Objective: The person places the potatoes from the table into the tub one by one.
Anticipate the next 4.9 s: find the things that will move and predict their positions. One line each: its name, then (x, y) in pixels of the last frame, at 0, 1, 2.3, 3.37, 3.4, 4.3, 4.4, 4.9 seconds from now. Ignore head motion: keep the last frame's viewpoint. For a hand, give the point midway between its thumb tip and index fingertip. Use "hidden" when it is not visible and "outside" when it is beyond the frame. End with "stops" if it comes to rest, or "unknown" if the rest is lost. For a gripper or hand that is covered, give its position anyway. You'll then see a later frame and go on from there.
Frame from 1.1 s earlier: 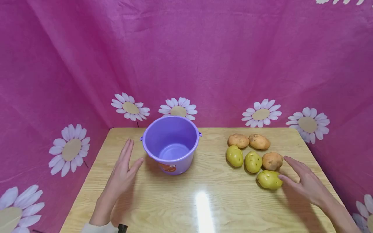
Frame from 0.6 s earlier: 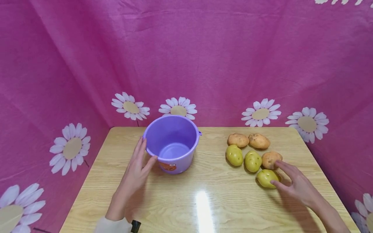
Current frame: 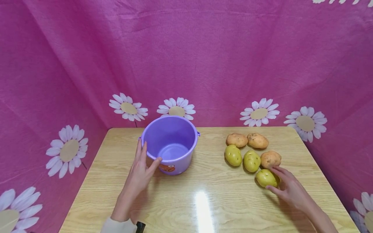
large yellow-green potato: (267, 179) (267, 178) (271, 175) (279, 157) (279, 156) (287, 142) (285, 142) (255, 136)
right hand: (266, 175) (266, 175) (270, 173) (277, 154) (277, 154) (285, 141) (283, 141) (253, 135)

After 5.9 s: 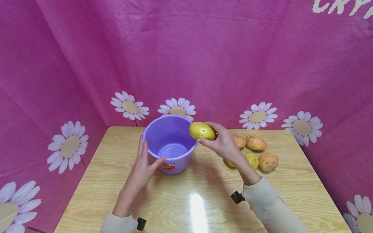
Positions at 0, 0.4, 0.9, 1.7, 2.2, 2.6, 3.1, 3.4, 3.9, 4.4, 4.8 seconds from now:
large yellow-green potato: (202, 131) (185, 132) (165, 136) (172, 147) (176, 154) stops
right hand: (203, 132) (187, 132) (168, 136) (164, 140) (165, 137) (178, 132) (204, 128) (221, 128) (248, 133) (272, 139) (285, 142)

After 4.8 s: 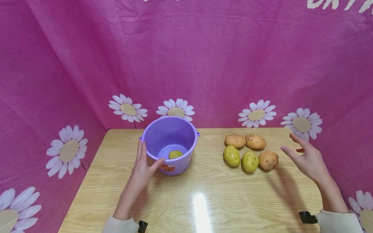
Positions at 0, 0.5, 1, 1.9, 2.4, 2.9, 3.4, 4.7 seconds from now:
round brown potato: (268, 161) (268, 161) (268, 161) (268, 160) (267, 160) (266, 160) (266, 160) (285, 143)
right hand: (284, 140) (291, 144) (282, 154) (273, 159) (272, 156) (267, 157) (267, 158) (285, 142)

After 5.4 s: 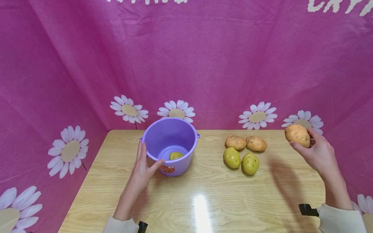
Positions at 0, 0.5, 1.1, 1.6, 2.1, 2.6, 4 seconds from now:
round brown potato: (298, 136) (290, 135) (263, 130) (238, 128) (213, 129) (185, 134) (165, 149)
right hand: (295, 135) (288, 134) (262, 129) (238, 127) (213, 128) (188, 132) (164, 142)

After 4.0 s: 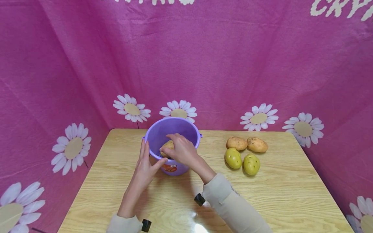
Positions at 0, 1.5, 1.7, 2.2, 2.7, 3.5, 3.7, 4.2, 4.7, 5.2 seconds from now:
right hand: (167, 141) (198, 128) (207, 127) (229, 129) (252, 133) (267, 140) (264, 145) (259, 156) (257, 162) (253, 163)

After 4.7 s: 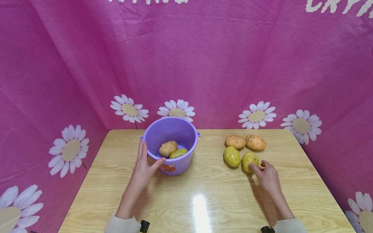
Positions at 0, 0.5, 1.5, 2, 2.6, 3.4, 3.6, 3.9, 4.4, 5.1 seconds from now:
spotted yellow-green potato: (250, 162) (249, 162) (248, 160) (248, 160) (248, 159) (254, 150) (257, 146) (262, 139) (270, 128) (268, 129)
right hand: (255, 160) (252, 162) (248, 160) (248, 159) (248, 160) (255, 152) (258, 147) (263, 139) (269, 128) (268, 129)

